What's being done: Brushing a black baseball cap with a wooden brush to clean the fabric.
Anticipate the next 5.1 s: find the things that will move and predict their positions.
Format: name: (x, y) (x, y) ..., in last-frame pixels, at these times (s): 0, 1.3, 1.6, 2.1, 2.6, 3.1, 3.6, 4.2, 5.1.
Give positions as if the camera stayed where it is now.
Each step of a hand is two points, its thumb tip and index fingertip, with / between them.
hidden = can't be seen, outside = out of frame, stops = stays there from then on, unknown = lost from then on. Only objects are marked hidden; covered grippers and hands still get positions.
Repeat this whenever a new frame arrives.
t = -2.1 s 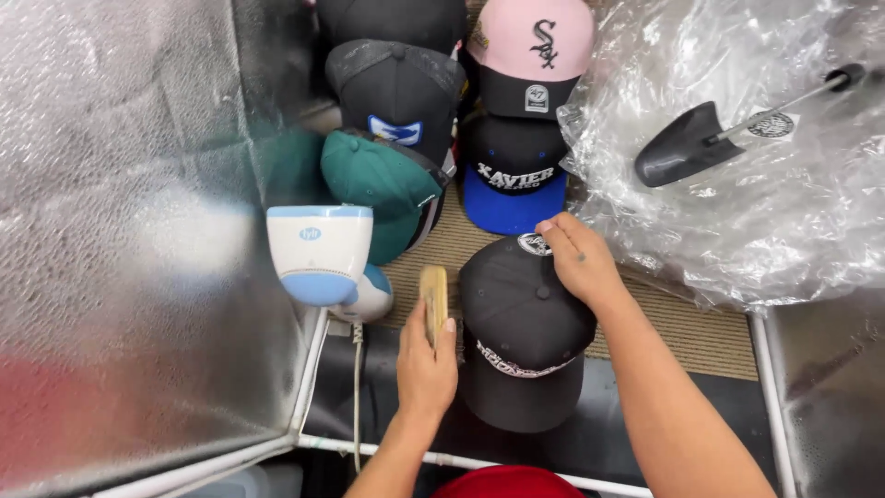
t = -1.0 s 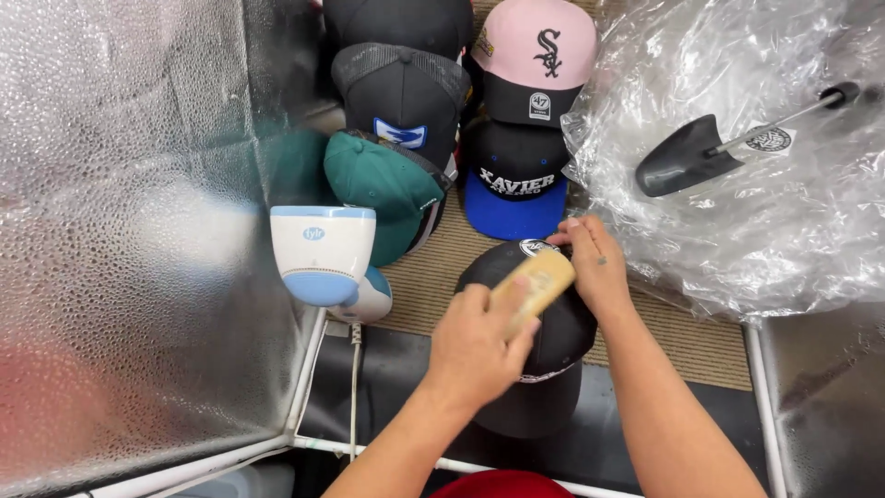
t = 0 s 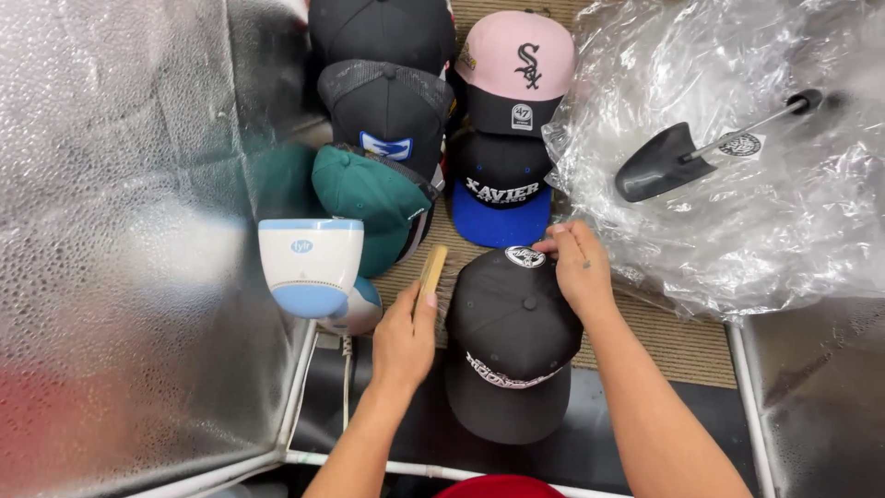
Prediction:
wooden bristle brush: (430, 281) (516, 284) (558, 250) (560, 248) (500, 269) (497, 254) (506, 282) (549, 263) (572, 304)
left hand: (431, 288)/(417, 281) (546, 373)/(537, 336) (542, 371)/(532, 339) (546, 372)/(533, 340) (539, 371)/(522, 344) stops
right hand: (559, 228)/(545, 236) (530, 311)/(525, 282) (561, 245)/(566, 246) (573, 249)/(570, 241) (516, 294)/(512, 266) (511, 262)/(502, 243) (515, 314)/(513, 282) (551, 258)/(545, 262) (575, 302)/(562, 277)

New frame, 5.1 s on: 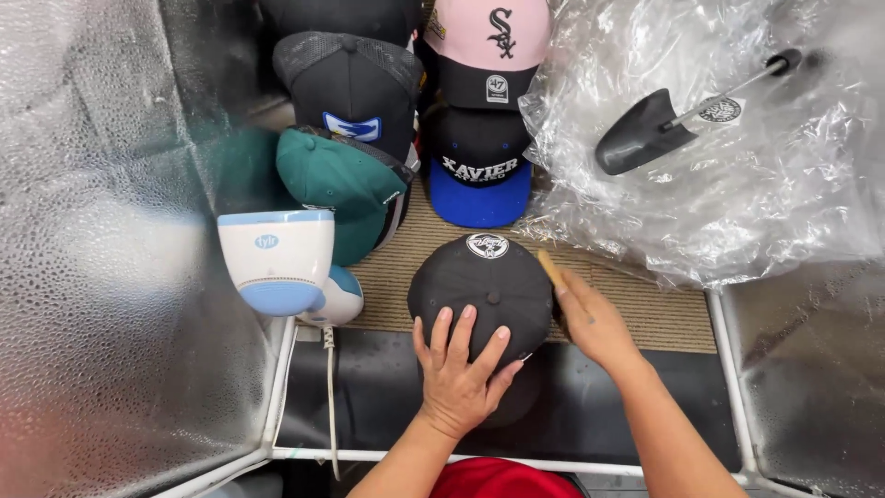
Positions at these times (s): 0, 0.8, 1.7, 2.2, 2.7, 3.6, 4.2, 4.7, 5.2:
wooden bristle brush: (556, 285) (569, 303) (559, 293) (577, 302) (566, 282) (475, 266) (530, 244) (507, 232) (519, 222)
right hand: (559, 284)/(544, 258) (573, 321)/(578, 291) (565, 306)/(562, 288) (574, 335)/(583, 300) (575, 293)/(572, 274) (497, 292)/(483, 269) (522, 234)/(518, 245) (510, 227)/(506, 231) (519, 229)/(522, 215)

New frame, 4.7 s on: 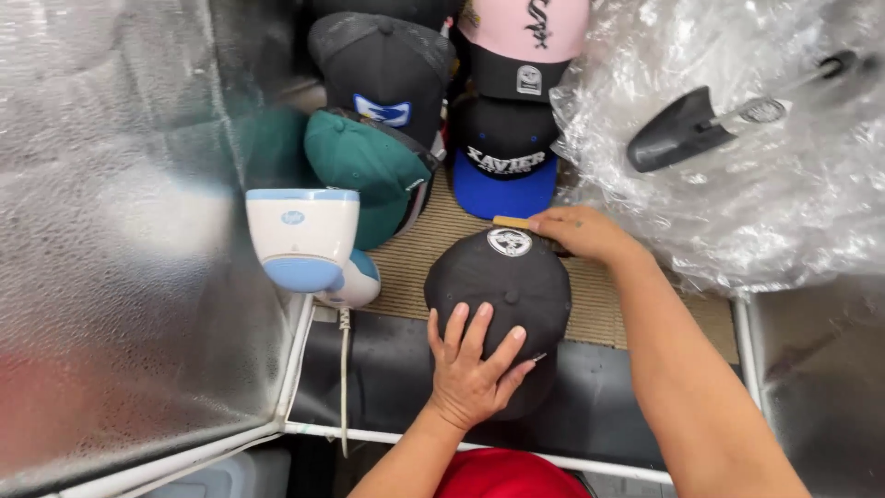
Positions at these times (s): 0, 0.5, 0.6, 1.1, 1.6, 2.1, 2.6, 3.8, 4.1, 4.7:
wooden bristle brush: (527, 227) (539, 218) (513, 225) (557, 229) (506, 268) (525, 274) (582, 312) (548, 276) (572, 269) (454, 213)
left hand: (531, 362)/(522, 333) (529, 364)/(524, 330) (530, 364)/(521, 335) (530, 360)/(521, 330) (531, 361)/(522, 332) (499, 317)/(495, 284) (480, 273)/(477, 261) (481, 275)/(480, 263) (480, 274)/(477, 260) (471, 225)/(449, 222)
right hand: (530, 222)/(525, 226) (540, 225)/(543, 211) (527, 246)/(520, 224) (567, 230)/(561, 226) (521, 302)/(511, 265) (539, 311)/(539, 277) (589, 325)/(594, 300) (563, 311)/(568, 275) (577, 271)/(586, 269) (483, 336)/(498, 314)

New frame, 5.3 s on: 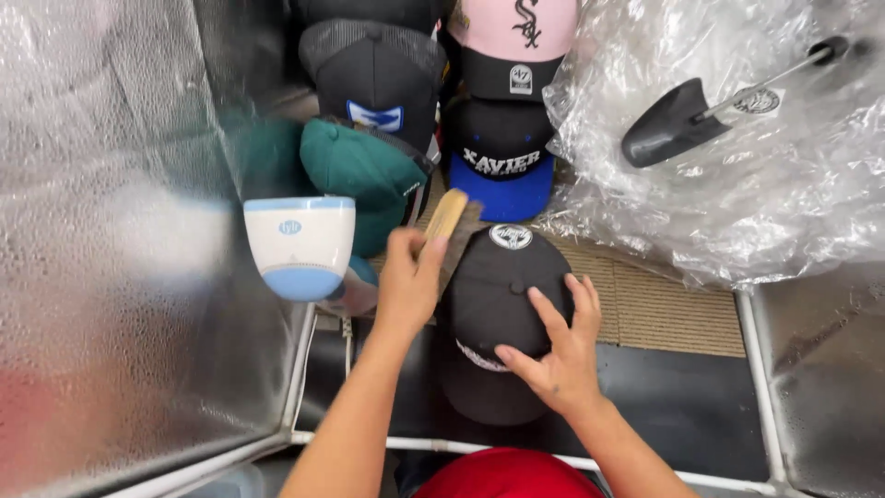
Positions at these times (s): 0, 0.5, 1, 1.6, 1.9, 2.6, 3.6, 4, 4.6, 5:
wooden bristle brush: (442, 231) (466, 237) (560, 247) (519, 248) (482, 234) (438, 271) (497, 318) (523, 337) (436, 336) (456, 354)
left hand: (436, 234)/(424, 241) (468, 247)/(447, 238) (568, 260)/(556, 234) (526, 276)/(503, 266) (496, 258)/(472, 249) (435, 286)/(425, 270) (503, 355)/(488, 321) (515, 363)/(501, 314) (417, 335)/(419, 317) (439, 349)/(443, 342)
right hand: (500, 345)/(535, 291) (502, 333)/(543, 284) (504, 342)/(542, 299) (506, 337)/(544, 294) (505, 338)/(543, 295) (505, 334)/(543, 293) (498, 230)/(498, 217) stops

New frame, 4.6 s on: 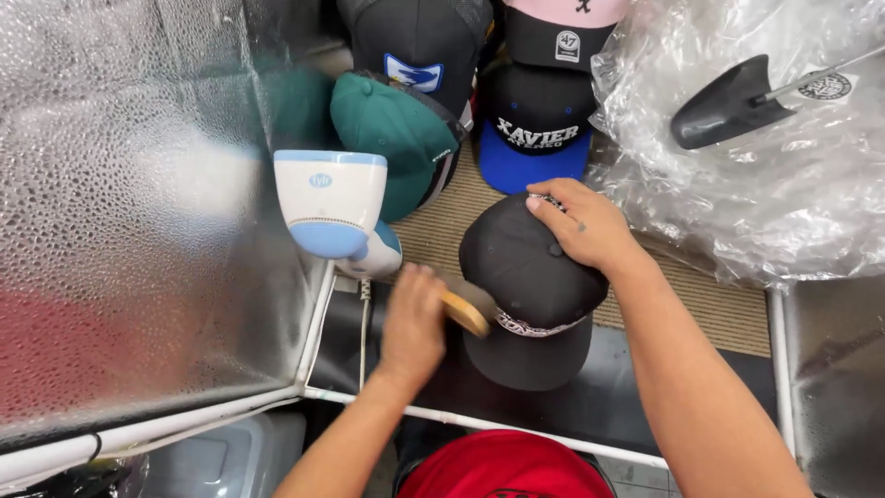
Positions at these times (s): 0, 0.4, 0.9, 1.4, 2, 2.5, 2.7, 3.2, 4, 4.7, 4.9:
wooden bristle brush: (458, 306) (477, 325) (508, 331) (440, 269) (527, 277) (522, 251) (574, 286) (650, 276) (655, 325) (520, 362) (635, 312)
left hand: (438, 304)/(442, 285) (461, 318)/(465, 312) (491, 329)/(505, 319) (453, 282)/(416, 261) (530, 311)/(503, 248) (517, 282)/(504, 221) (571, 323)/(582, 240) (561, 194)/(554, 183) stops
right hand: (533, 198)/(529, 192) (532, 199)/(529, 192) (533, 197)/(530, 190) (533, 198)/(527, 191) (547, 191)/(533, 187) (570, 235)/(571, 205) (572, 321)/(597, 293) (630, 295)/(670, 259) (643, 347)/(663, 324) (535, 374)/(529, 359) (636, 326)/(652, 301)

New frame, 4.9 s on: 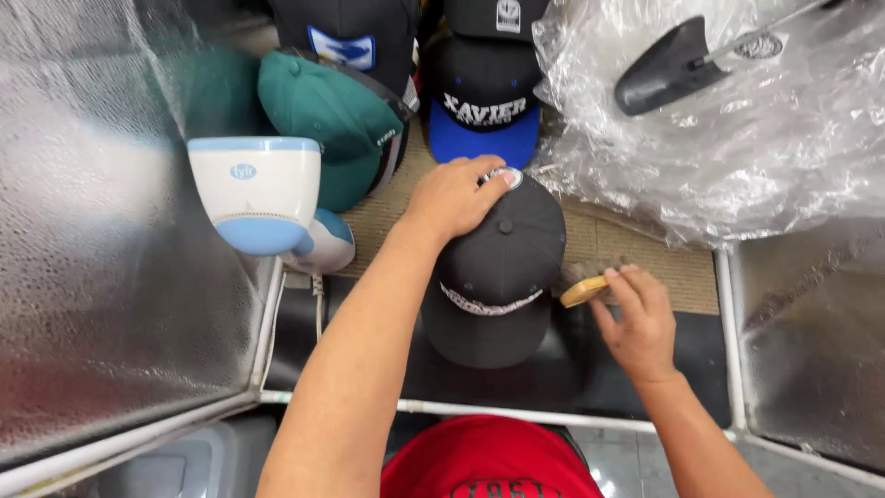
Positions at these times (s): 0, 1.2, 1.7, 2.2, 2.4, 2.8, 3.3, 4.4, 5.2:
wooden bristle brush: (592, 285) (593, 221) (487, 300) (458, 323) (593, 285) (571, 278) (598, 231) (541, 216) (558, 216)
left hand: (509, 174)/(503, 163) (508, 166)/(501, 157) (501, 163)/(500, 162) (501, 164)/(502, 161) (500, 165)/(503, 164) (504, 162)/(503, 160) (501, 165)/(501, 160) (501, 158)/(501, 159) (489, 155)/(495, 159)
right hand: (594, 298)/(607, 273) (581, 251)/(622, 205) (489, 328)/(504, 275) (467, 333)/(447, 319) (587, 305)/(600, 290) (559, 302)/(593, 256) (593, 257)/(622, 222) (550, 239)/(558, 207) (575, 227)/(576, 198)

